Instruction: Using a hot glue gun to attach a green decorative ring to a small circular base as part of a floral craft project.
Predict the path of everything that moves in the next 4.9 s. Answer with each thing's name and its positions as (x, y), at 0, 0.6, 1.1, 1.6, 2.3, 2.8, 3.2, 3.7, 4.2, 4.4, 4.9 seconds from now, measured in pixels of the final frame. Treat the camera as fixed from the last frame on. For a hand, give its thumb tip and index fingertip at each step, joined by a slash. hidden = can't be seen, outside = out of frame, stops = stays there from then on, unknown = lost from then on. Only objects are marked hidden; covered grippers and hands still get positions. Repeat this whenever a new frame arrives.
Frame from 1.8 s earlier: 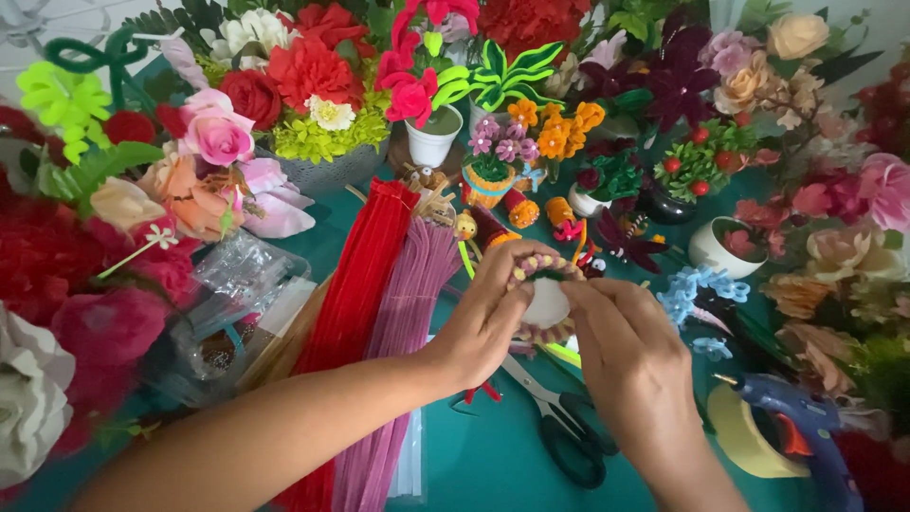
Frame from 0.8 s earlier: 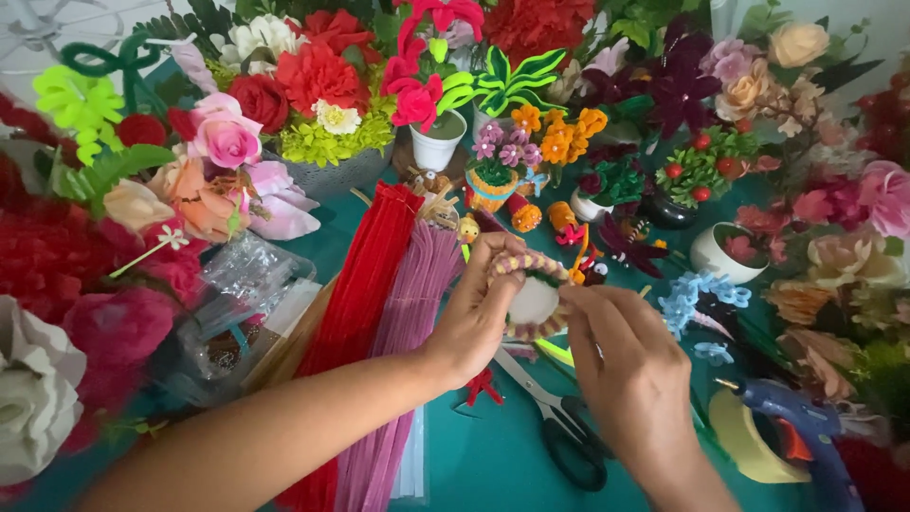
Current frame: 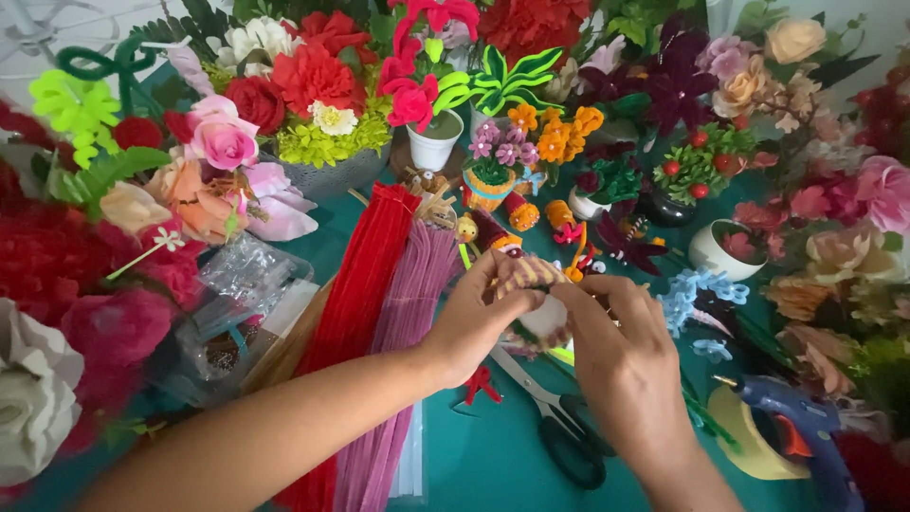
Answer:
small woven pink and yellow basket: (533, 303) (530, 293) (532, 295) (528, 295) (524, 290) (536, 302) (532, 295) (526, 295) (520, 288) (520, 287) (528, 304)
left hand: (540, 294)/(521, 289) (518, 280)/(536, 240) (525, 293)/(531, 260) (531, 284)/(529, 259) (518, 281)/(511, 256) (542, 302)/(520, 282) (529, 286)/(512, 260) (532, 291)/(526, 252) (524, 279)/(512, 250) (522, 279)/(510, 250) (530, 293)/(513, 279)

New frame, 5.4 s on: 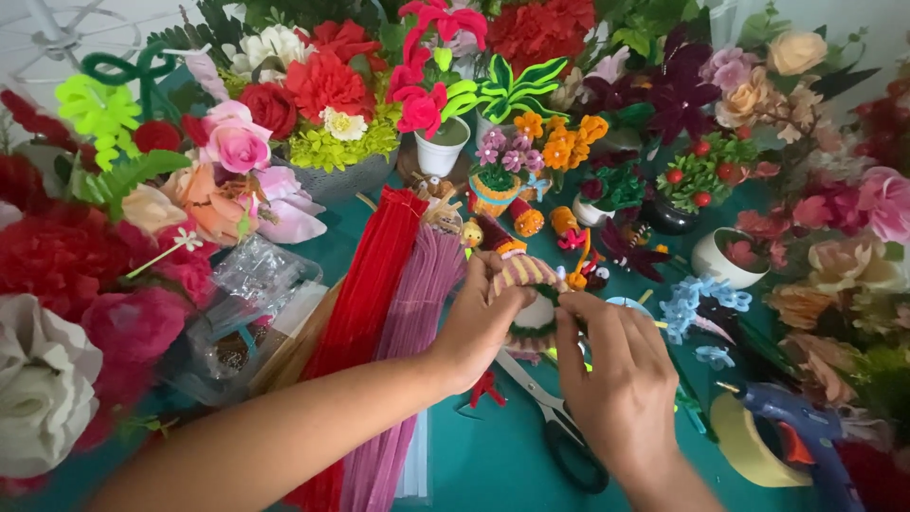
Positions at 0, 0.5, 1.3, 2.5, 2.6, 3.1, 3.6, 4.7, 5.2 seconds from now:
dark green pipe cleaner: (549, 294) (554, 295) (546, 297) (549, 286) (549, 286) (549, 289) (554, 291) (565, 290) (571, 285)
left hand: (529, 292)/(511, 277) (528, 291)/(512, 286) (542, 302)/(520, 293) (504, 257)/(540, 261) (506, 260)/(537, 263) (533, 295)/(530, 270) (531, 285)/(529, 270) (532, 286)/(546, 279) (527, 287)/(534, 281)
right hand: (558, 321)/(562, 305) (568, 316)/(570, 305) (557, 322)/(559, 304) (564, 324)/(560, 294) (565, 323)/(560, 294) (568, 320)/(560, 295) (569, 314)/(570, 302) (838, 344)/(831, 322) (819, 471)/(863, 501)

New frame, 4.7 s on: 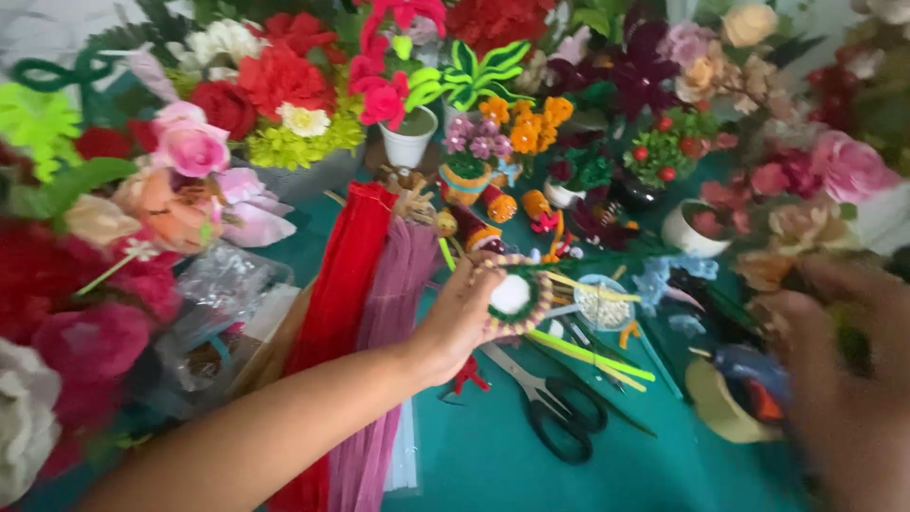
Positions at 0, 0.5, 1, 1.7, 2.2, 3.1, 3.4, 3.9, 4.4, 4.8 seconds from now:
blue hot glue gun: (756, 374) (756, 374) (713, 359) (596, 320) (571, 311) (579, 316) (584, 319) (592, 322) (596, 327) (605, 329)
left hand: (505, 269)/(519, 261) (500, 271)/(507, 264) (501, 263)/(498, 258) stops
right hand: (795, 301)/(788, 280) (788, 422)/(829, 446) unknown

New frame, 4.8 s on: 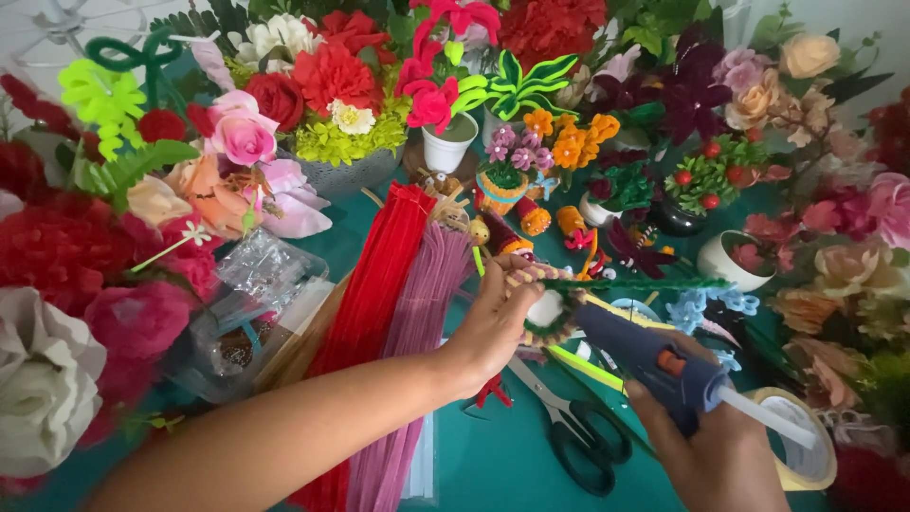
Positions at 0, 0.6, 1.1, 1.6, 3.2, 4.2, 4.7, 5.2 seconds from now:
small woven pink and yellow basket: (545, 306) (546, 303) (545, 304) (538, 295) (533, 290) (535, 292) (537, 295) (535, 300)
dark green pipe cleaner: (576, 284) (577, 283) (577, 280) (573, 273) (566, 263) (551, 280) (552, 281) (554, 293)
blue hot glue gun: (665, 366) (664, 373) (696, 371) (764, 400) (812, 435) stops
left hand: (533, 287)/(530, 271) (532, 286)/(528, 270) (531, 284)/(530, 267) (530, 279)/(523, 263) (517, 276)/(513, 261) (521, 276)/(517, 263) (522, 271)/(525, 265) (536, 279)/(522, 269)
right hand: (640, 392)/(668, 338) (635, 400)/(662, 345) (707, 386)/(654, 393) (802, 430)/(722, 388) (571, 436)/(568, 452) (562, 325)/(557, 295) (560, 328)/(558, 293) (555, 331)/(555, 301)

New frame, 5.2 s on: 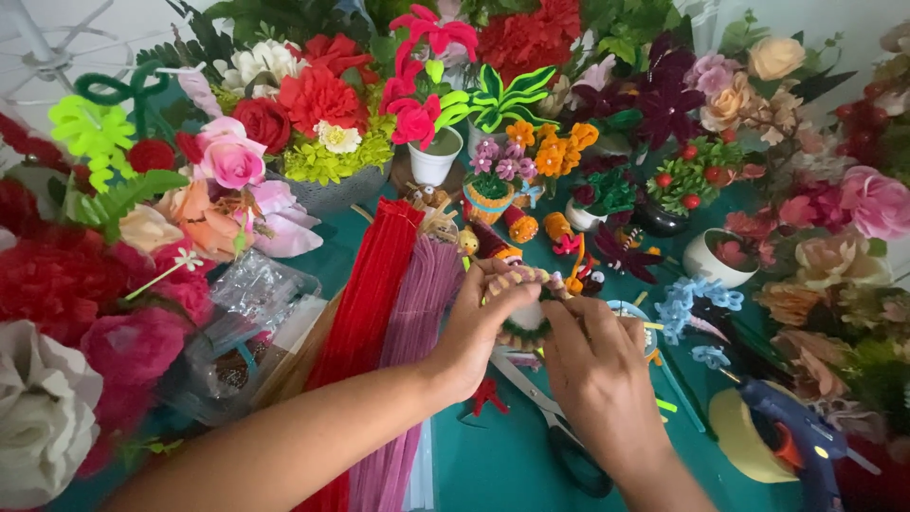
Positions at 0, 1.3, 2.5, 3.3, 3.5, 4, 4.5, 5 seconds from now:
left hand: (526, 287)/(512, 277) (518, 296)/(525, 276) (516, 297)/(513, 268) (526, 297)/(510, 276) (533, 303)/(508, 286) (525, 295)/(510, 256) (511, 296)/(517, 266) (535, 306)/(518, 281)
right hand: (547, 337)/(545, 307) (560, 330)/(568, 319) (557, 336)/(559, 310) (569, 331)/(563, 307) (562, 334)/(557, 309) (559, 330)/(561, 311) (558, 334)/(554, 305) (576, 325)/(573, 305)

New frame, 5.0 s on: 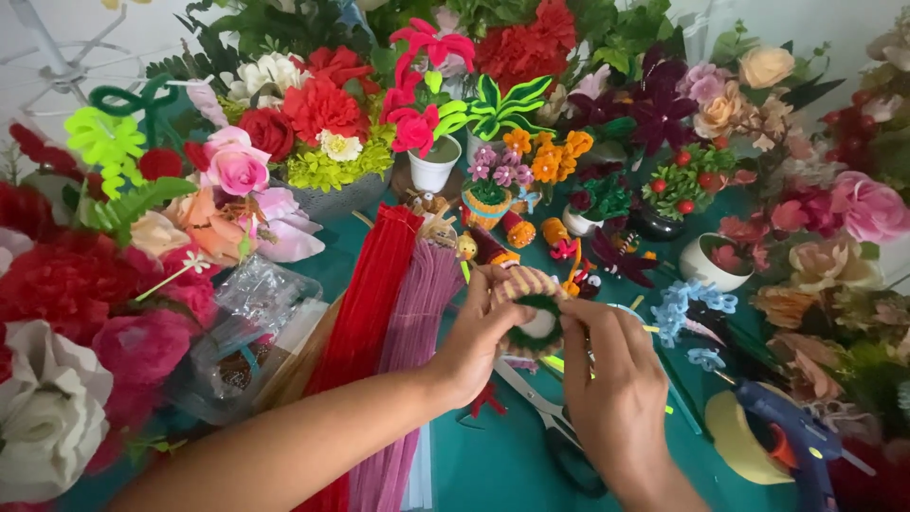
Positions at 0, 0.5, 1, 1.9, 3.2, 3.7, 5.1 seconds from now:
dark green pipe cleaner: (545, 303) (550, 300) (556, 301) (561, 302) (556, 292) stops
blue hot glue gun: (792, 424) (792, 424) (792, 424) (792, 424) (640, 383) (639, 380) (653, 387)
right hand: (570, 327)/(567, 307) (571, 326)/(577, 305) (591, 346)/(581, 312) (813, 460)/(808, 482) (612, 399)/(596, 405) (609, 406)/(620, 396) (626, 412)/(645, 406)

